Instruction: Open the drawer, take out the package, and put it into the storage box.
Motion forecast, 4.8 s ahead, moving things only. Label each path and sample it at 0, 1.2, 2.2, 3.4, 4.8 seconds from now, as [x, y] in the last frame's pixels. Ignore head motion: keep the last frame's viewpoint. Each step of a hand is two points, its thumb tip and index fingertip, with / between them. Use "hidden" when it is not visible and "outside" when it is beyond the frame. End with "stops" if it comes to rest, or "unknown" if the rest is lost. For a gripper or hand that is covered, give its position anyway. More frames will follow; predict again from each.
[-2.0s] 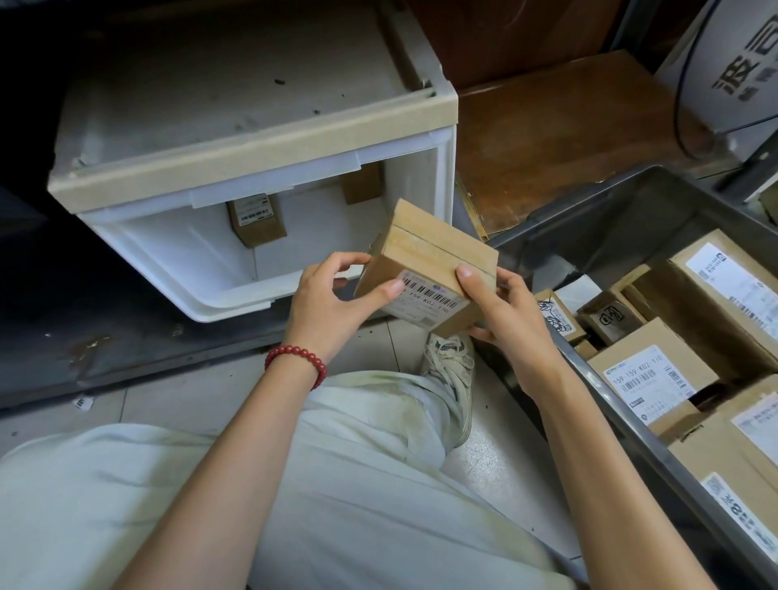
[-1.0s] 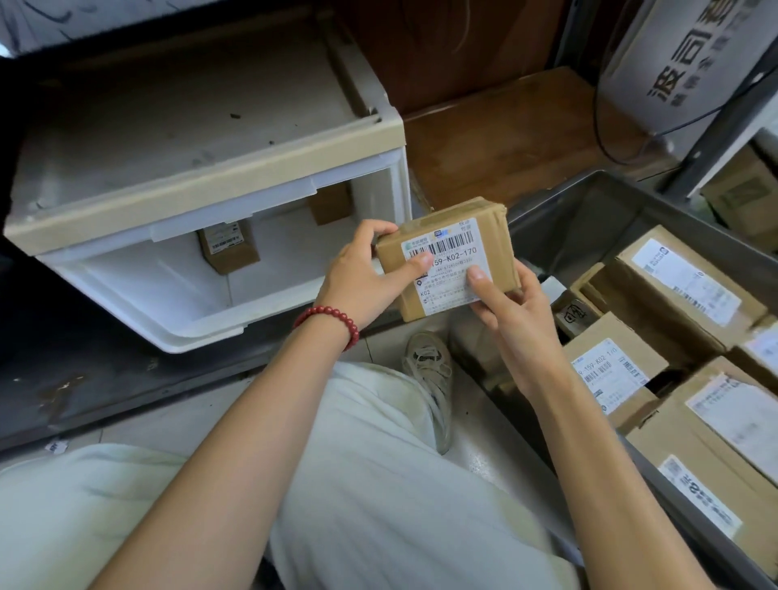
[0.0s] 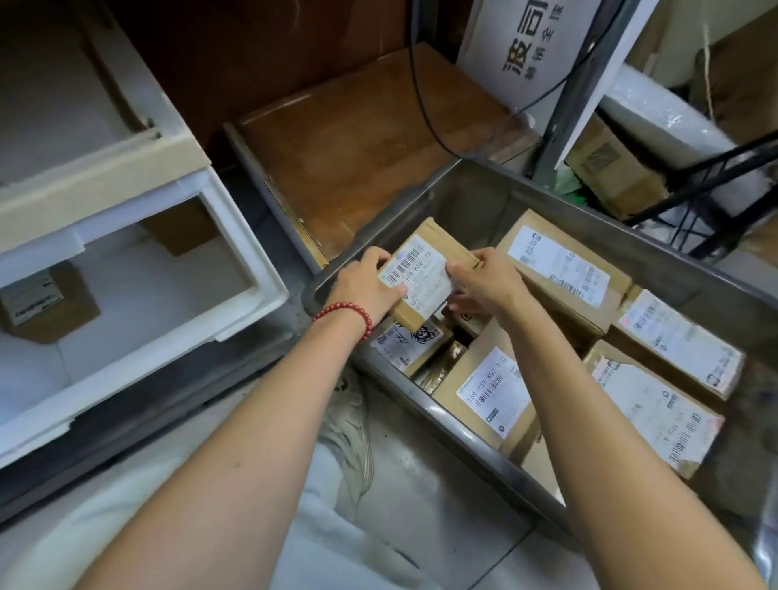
small cardboard box with barcode label: [423, 274] [414, 337] stops
brown-taped cardboard box with long white label: [46, 302] [46, 302] [46, 302] [69, 283] [177, 384]
left hand: [407, 287]/[392, 260] [257, 339]/[235, 306] [74, 343]/[26, 315] [106, 297]/[9, 305] [137, 434]/[49, 340]
right hand: [448, 262]/[459, 259] [346, 315]/[354, 266] [99, 321]/[103, 289] [146, 299]/[154, 263] [212, 382]/[242, 308]

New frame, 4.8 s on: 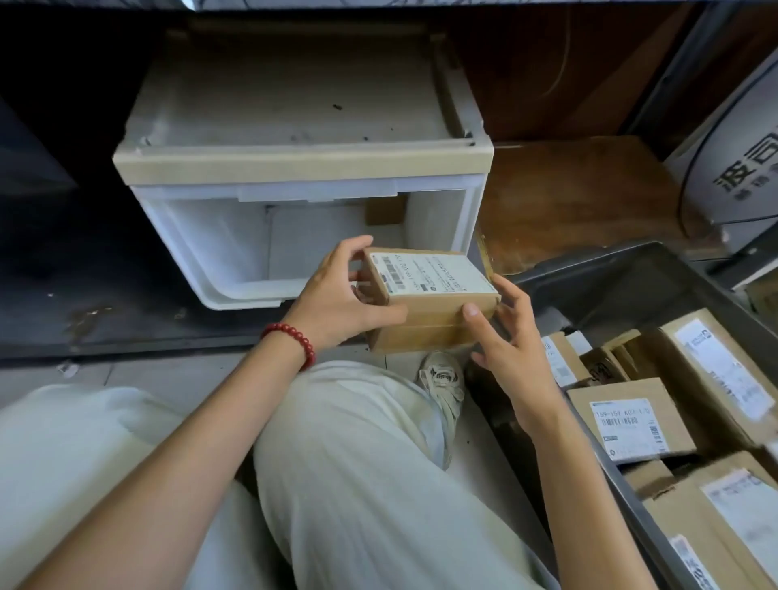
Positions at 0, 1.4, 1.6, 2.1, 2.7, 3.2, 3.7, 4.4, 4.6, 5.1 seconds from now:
brown-taped cardboard box with long white label: [428, 298] [439, 285] [441, 285] [456, 277] [551, 274] [644, 270] [641, 287] [597, 321] stops
left hand: [409, 313]/[377, 237] [418, 299]/[402, 245] [415, 298]/[401, 244] [427, 273]/[400, 256] [569, 255]/[533, 213] [642, 282]/[629, 226] [635, 312]/[636, 270] [605, 311]/[595, 281] [551, 306]/[538, 272] [348, 274]/[335, 237]
right hand: [464, 304]/[490, 270] [454, 321]/[495, 276] [449, 328]/[497, 273] [467, 306]/[499, 274] [610, 291]/[574, 299] [659, 313]/[641, 313] [716, 363]/[713, 359] [678, 346]/[681, 338] [626, 328]/[631, 317] [437, 287]/[448, 262]

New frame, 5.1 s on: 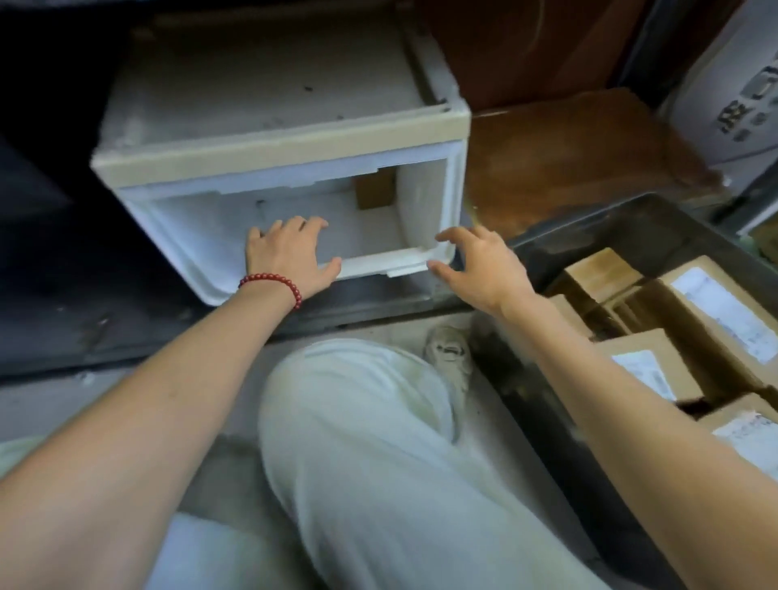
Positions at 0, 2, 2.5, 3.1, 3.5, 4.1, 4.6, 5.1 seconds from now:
small cardboard box with red-printed white tape: [376, 189] [360, 190] [359, 212] [410, 263] [423, 253] [436, 260] [432, 244] [455, 252]
left hand: [339, 254]/[324, 219] [354, 196]/[348, 186] [353, 219]/[332, 206] [408, 258]/[380, 262] [408, 218]/[382, 257] [417, 210]/[393, 257] [407, 215]/[393, 209] [427, 253]/[399, 226]
right hand: [429, 259]/[438, 233] [369, 210]/[380, 194] [360, 235]/[375, 227] [430, 307]/[442, 277] [450, 285]/[456, 257] [463, 273]/[475, 266] [465, 268]/[481, 248] [479, 279]/[496, 265]

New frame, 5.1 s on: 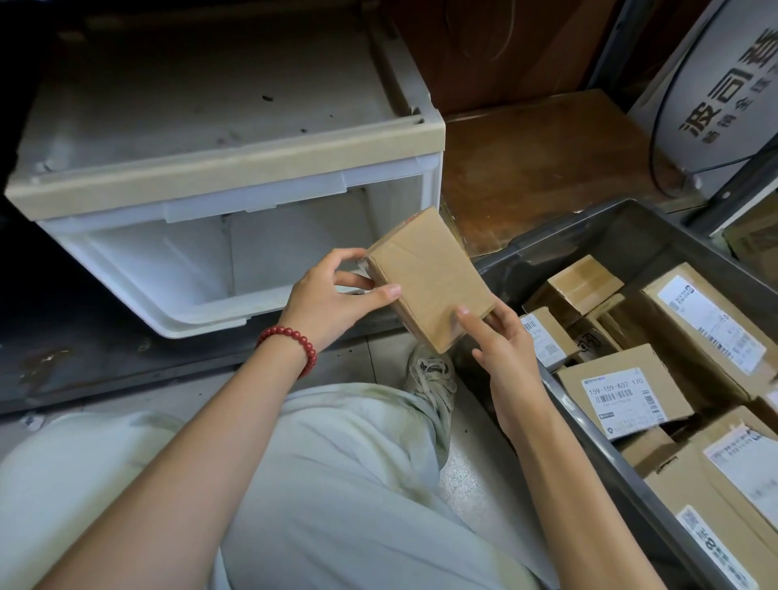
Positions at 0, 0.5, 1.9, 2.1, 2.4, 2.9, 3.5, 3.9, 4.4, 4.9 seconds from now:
small cardboard box with red-printed white tape: [432, 279] [408, 299] [558, 285] [598, 234] [646, 264] [638, 262] [626, 273] [626, 273] [626, 273] hidden
left hand: [402, 283]/[370, 252] [386, 256]/[356, 272] [549, 304]/[513, 251] [596, 263]/[543, 221] [650, 282]/[591, 230] [641, 291]/[593, 237] [621, 279]/[592, 227] [536, 262]/[507, 214] [298, 149]/[235, 66] outside
right hand: [459, 307]/[477, 288] [469, 285]/[459, 278] [593, 301]/[625, 275] [619, 309]/[663, 282] [682, 329]/[726, 303] [718, 371]/[753, 353] [688, 359]/[718, 335] [635, 328]/[665, 297] [465, 161]/[504, 85] outside

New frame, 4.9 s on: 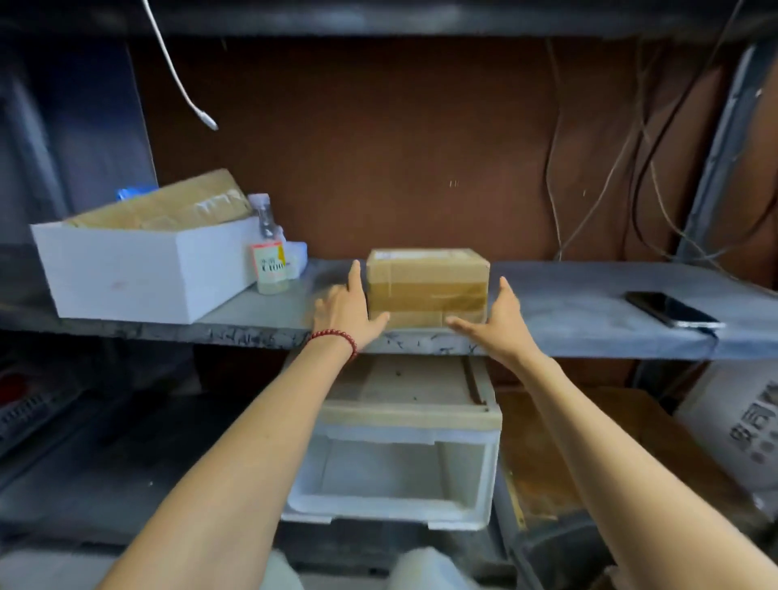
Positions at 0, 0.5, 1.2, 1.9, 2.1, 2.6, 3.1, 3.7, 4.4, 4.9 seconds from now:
larger cardboard box with handwritten note: [428, 287] [442, 289] [378, 308] [279, 486] [255, 494] [255, 489] [258, 518] [243, 529] [268, 480] [555, 481]
left hand: [389, 311]/[351, 260] [414, 293]/[378, 248] [312, 284]/[303, 296] [222, 509]/[212, 489] [205, 495]/[193, 495] [184, 467]/[195, 474] [197, 509]/[181, 534] [171, 497]/[169, 531] [240, 492]/[201, 452] [520, 470]/[484, 405]
right hand: [446, 319]/[502, 277] [458, 276]/[527, 271] [436, 310]/[441, 298] [327, 444]/[337, 425] [296, 454]/[304, 436] [316, 440]/[304, 459] [308, 458]/[298, 487] [313, 458]/[295, 505] [308, 475]/[335, 431] [603, 496]/[648, 453]

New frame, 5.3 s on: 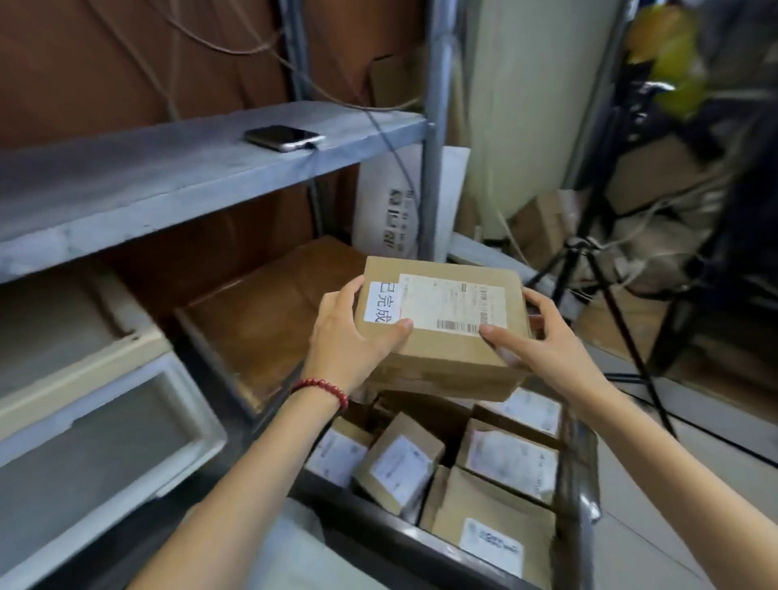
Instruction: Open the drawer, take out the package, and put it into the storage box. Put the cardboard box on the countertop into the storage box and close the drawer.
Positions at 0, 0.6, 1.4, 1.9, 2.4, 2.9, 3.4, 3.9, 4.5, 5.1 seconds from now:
larger cardboard box with handwritten note: [442, 326] [508, 390] [409, 365] stops
translucent plastic drawer flap: [36, 432] [36, 432] [36, 432] [36, 432] [36, 432] [36, 432] [36, 432] [36, 432] outside outside
left hand: [407, 318]/[366, 269] [491, 361]/[472, 331] [443, 355]/[428, 319] [222, 393]/[194, 352] outside outside outside outside outside outside
right hand: [481, 322]/[519, 282] [544, 378]/[577, 358] [517, 359]/[538, 333] [350, 365]/[363, 322] [171, 395]/[187, 341] [20, 493]/[21, 430] [68, 460]/[45, 408] [68, 477]/[50, 419] [64, 444]/[58, 427] [65, 507]/[36, 476]

